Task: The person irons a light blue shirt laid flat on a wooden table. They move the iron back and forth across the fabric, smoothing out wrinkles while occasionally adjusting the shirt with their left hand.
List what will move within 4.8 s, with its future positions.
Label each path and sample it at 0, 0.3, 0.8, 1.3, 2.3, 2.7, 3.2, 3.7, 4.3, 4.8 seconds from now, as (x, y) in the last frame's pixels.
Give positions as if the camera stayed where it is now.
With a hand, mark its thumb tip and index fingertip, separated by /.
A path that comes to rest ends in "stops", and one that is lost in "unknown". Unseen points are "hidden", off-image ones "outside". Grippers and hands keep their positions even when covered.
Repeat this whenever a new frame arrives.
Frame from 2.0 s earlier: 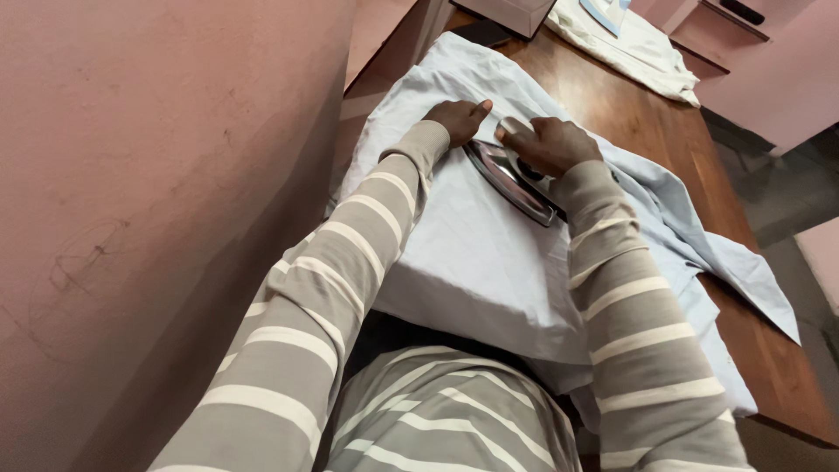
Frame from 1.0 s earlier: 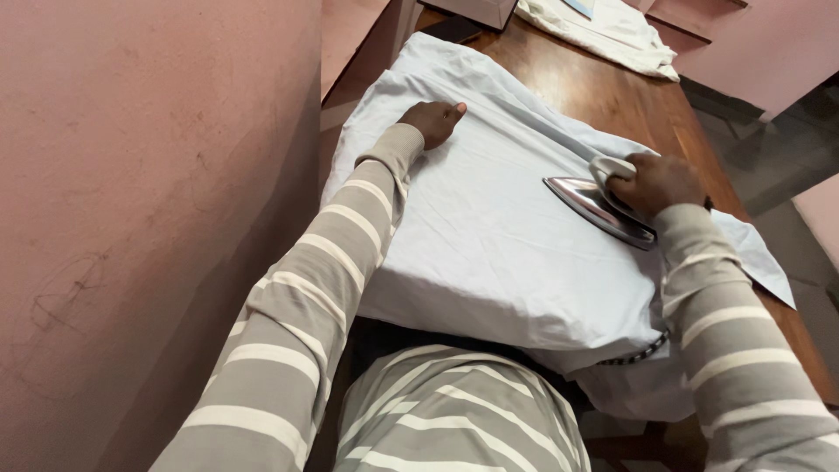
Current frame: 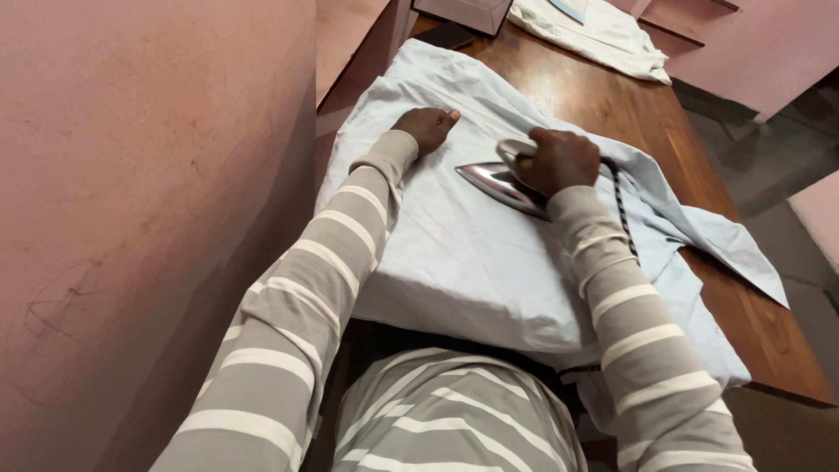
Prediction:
chrome and white iron with braided cord: (515, 181) (468, 182) (462, 201) (540, 216) (552, 216) (452, 223) (468, 244) (590, 233) (572, 194) (568, 183)
right hand: (522, 156)/(531, 146) (472, 159)/(482, 146) (475, 175)/(480, 166) (549, 188)/(560, 182) (566, 197)/(580, 184) (467, 205)/(481, 183) (487, 228)/(500, 194) (603, 224)/(624, 195) (588, 181)/(604, 166) (585, 171)/(597, 140)

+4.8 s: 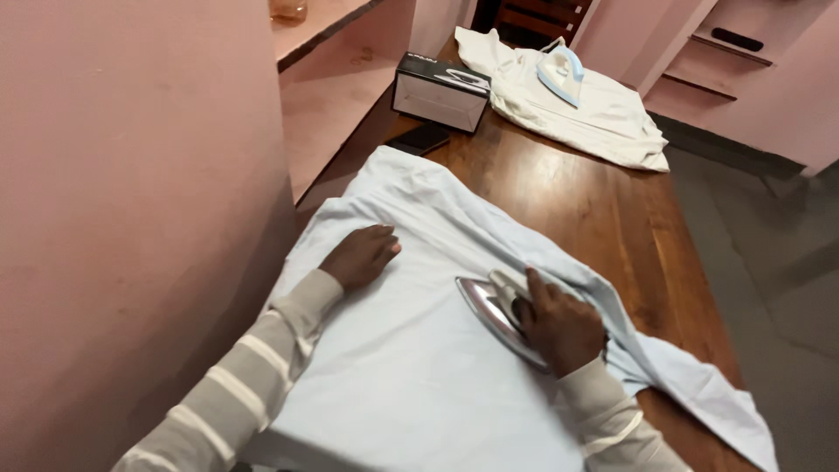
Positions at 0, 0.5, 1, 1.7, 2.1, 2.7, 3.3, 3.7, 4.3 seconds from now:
chrome and white iron with braided cord: (506, 315) (525, 336) (553, 318) (441, 237) (503, 248) (532, 254) (482, 258) (558, 312) (509, 269)
black smartphone: (418, 139) (418, 139) (418, 139) (418, 139) (418, 139) (418, 139) (418, 139) (408, 96) (438, 36)
left hand: (396, 247)/(394, 240) (426, 244)/(424, 238) (447, 248)/(443, 239) (419, 204)/(414, 191) (422, 218)/(409, 201) (429, 225)/(416, 200) (411, 137)/(393, 119) (413, 124)/(383, 91) (437, 64)/(412, 29)
right hand: (522, 302)/(530, 269) (546, 316)/(564, 284) (573, 291)/(586, 262) (447, 201)/(458, 197) (517, 216)/(520, 208) (547, 219)/(552, 215) (500, 226)/(502, 213) (587, 280)/(588, 271) (514, 218)/(525, 190)

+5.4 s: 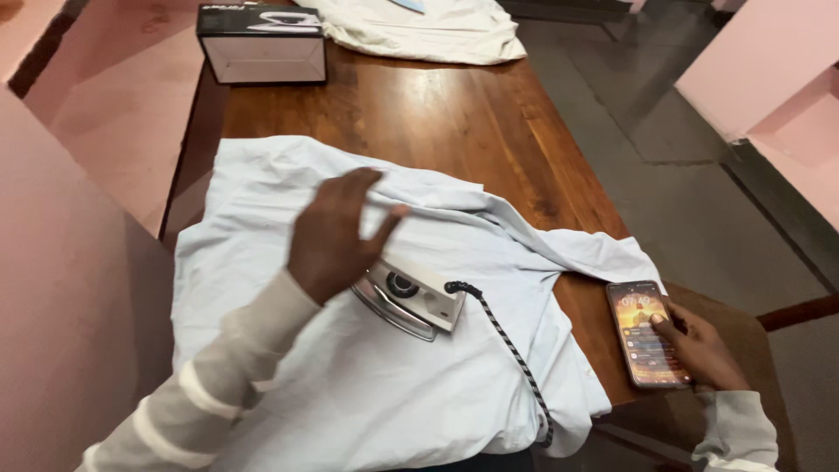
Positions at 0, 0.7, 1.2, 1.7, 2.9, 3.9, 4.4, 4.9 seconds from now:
chrome and white iron with braided cord: (406, 294) (406, 294) (350, 257) (362, 231) (298, 295) (345, 283) (278, 277) (402, 210)
black smartphone: (648, 334) (614, 382) stops
left hand: (405, 208)/(379, 174) (276, 230)/(257, 225) (278, 216)/(269, 210) (254, 213)/(244, 201) (238, 185)/(248, 193) (243, 194)/(249, 194) stops
right hand: (656, 318)/(661, 304) (545, 294)/(557, 275) (356, 249)/(358, 224) (385, 219)/(368, 192) (306, 286)/(282, 266) (348, 265)/(347, 250) (268, 263)/(279, 248) (414, 205)/(412, 180)

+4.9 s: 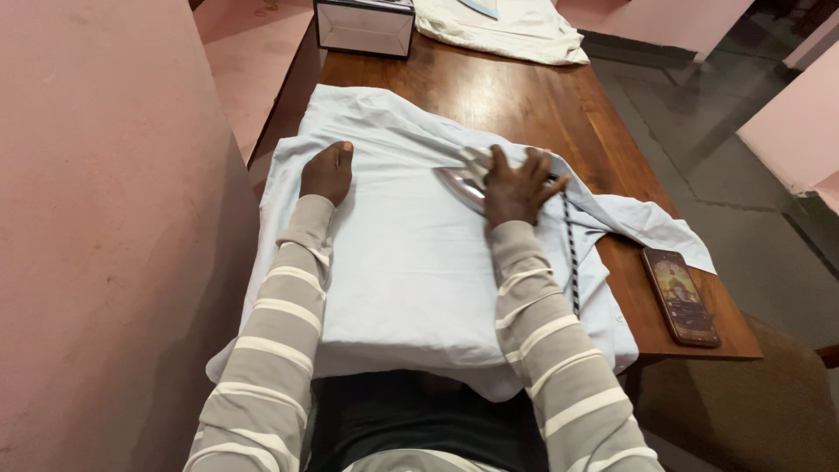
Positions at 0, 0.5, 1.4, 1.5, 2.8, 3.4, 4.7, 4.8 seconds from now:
chrome and white iron with braided cord: (476, 182) (491, 183) (386, 177) (391, 182) (437, 224) (362, 193) (504, 210) (513, 212)
left hand: (348, 145)/(346, 148) (354, 153)/(348, 160) (348, 146)/(345, 155) (349, 147)/(347, 152) (351, 150)/(345, 149) (328, 136)/(329, 138) (362, 166)/(351, 154) (362, 165)/(351, 154)
right hand: (492, 173)/(494, 151) (512, 172)/(514, 152) (389, 162)/(394, 139) (396, 166)/(402, 144) (438, 199)/(451, 193) (356, 163)/(370, 160) (493, 193)/(523, 193) (513, 196)/(528, 193)

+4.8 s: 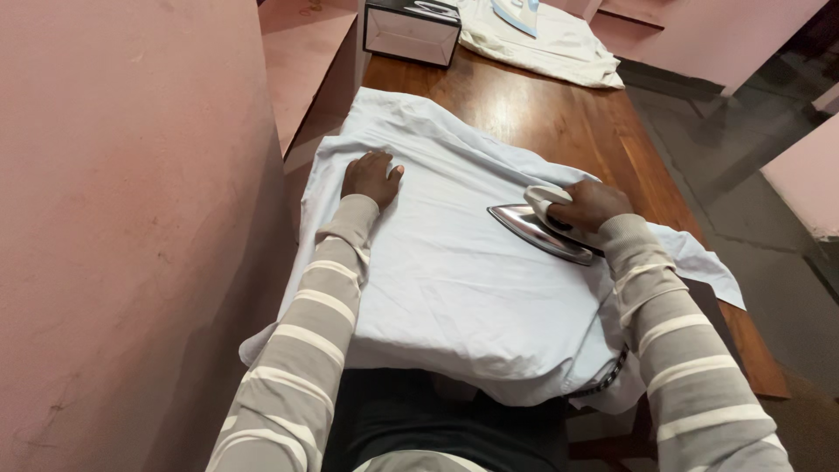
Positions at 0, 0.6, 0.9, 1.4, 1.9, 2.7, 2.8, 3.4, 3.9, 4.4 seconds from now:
chrome and white iron with braided cord: (547, 227) (548, 223) (538, 234) (481, 249) (401, 293) (526, 229) (526, 236) (539, 283) (443, 274) (424, 247)
right hand: (549, 212)/(562, 210) (559, 201)/(571, 201) (544, 216)/(557, 211) (488, 231)/(501, 227) (403, 271)/(418, 264) (536, 206)/(550, 206) (536, 212)/(550, 212) (552, 267)/(558, 253) (453, 254)/(472, 247) (432, 224)/(452, 225)

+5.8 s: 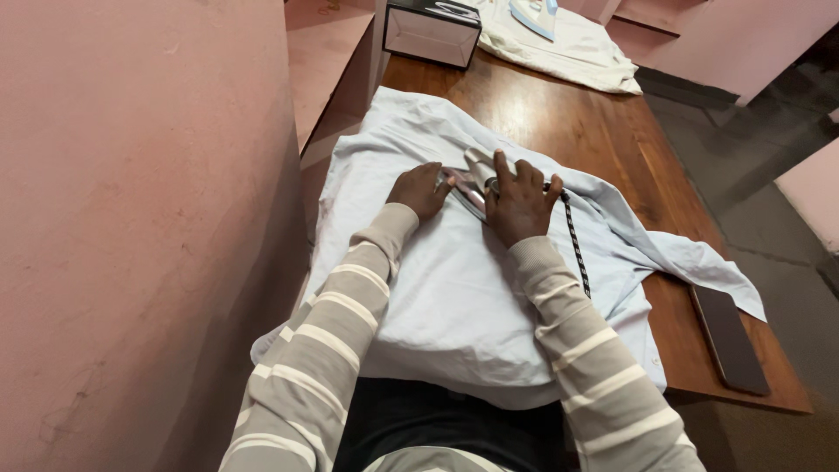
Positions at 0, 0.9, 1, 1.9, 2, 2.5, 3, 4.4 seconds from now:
chrome and white iron with braided cord: (480, 187) (484, 244) (474, 230) (464, 162) (470, 164) (530, 191) (563, 182) (478, 268)
left hand: (453, 179)/(439, 164) (446, 173)/(436, 165) (448, 173)/(437, 164) (448, 188)/(438, 175) (446, 188)/(437, 176) (448, 189)/(439, 176) (463, 198)/(446, 176) (434, 160)/(430, 169)
right hand: (489, 191)/(499, 152) (499, 232)/(496, 194) (488, 215)/(486, 181) (476, 149)/(478, 117) (491, 153)/(486, 119) (562, 185)/(547, 150) (594, 183)/(581, 147) (504, 254)/(493, 222)

